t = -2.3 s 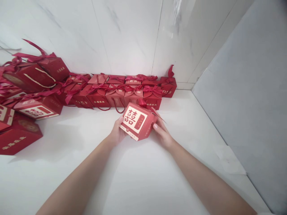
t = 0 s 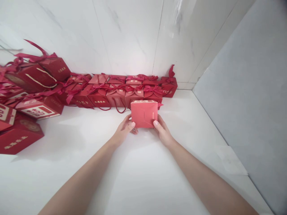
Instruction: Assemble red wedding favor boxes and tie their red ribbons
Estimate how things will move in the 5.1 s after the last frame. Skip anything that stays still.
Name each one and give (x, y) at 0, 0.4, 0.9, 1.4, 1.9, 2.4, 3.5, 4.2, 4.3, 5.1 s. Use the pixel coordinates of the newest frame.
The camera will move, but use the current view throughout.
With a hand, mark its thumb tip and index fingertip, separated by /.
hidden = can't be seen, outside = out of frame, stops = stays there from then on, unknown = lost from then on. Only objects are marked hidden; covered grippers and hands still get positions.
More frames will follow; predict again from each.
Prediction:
red favor box with double-happiness print and ribbon bow: (144, 113) (144, 114) (144, 114) (136, 114) (142, 119) stops
left hand: (135, 123)/(137, 114) (135, 123)/(137, 114) (134, 123)/(136, 115) (117, 115)/(137, 115) (136, 125)/(135, 111) (136, 126)/(133, 110) (134, 122)/(133, 109) (133, 124)/(133, 110) stops
right hand: (154, 120)/(151, 112) (153, 120)/(151, 112) (153, 120)/(151, 112) (145, 131)/(153, 108) (152, 125)/(151, 108) (149, 125)/(152, 107) (150, 124)/(152, 107) (152, 121)/(149, 110) stops

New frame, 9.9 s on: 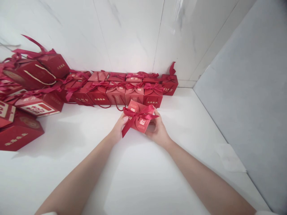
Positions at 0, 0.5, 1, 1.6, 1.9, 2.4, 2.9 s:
red favor box with double-happiness print and ribbon bow: (139, 116) (143, 112) (139, 114) (139, 114) (140, 114) (140, 114) (142, 112)
left hand: (129, 117)/(134, 108) (133, 121)/(136, 109) (136, 122)/(136, 111) (136, 121)/(136, 110) unknown
right hand: (141, 130)/(152, 107) (150, 122)/(152, 107) (148, 123)/(150, 108) (148, 123)/(150, 108) (148, 122)/(150, 108) (148, 122)/(149, 108) (151, 120)/(150, 109)

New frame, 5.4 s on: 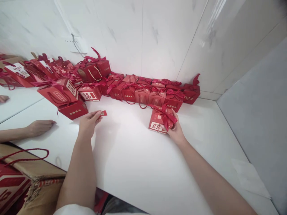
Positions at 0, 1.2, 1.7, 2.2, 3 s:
small red candy packet: (103, 113) (112, 118) (112, 126) (113, 119) (106, 112)
left hand: (99, 113)/(98, 114) (112, 112)/(108, 108) (111, 120)/(110, 118) (117, 121)/(116, 122) (110, 113)/(108, 112)

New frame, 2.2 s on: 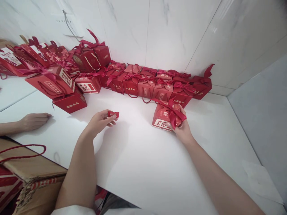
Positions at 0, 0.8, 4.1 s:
red favor box with double-happiness print and ribbon bow: (166, 116) (166, 117) (154, 126)
small red candy packet: (113, 115) (105, 106) hidden
left hand: (117, 116)/(116, 117) (109, 107)/(107, 106) (174, 117)/(151, 110)
right hand: (166, 124)/(179, 104) (165, 125)/(178, 104) (187, 110)/(176, 105)

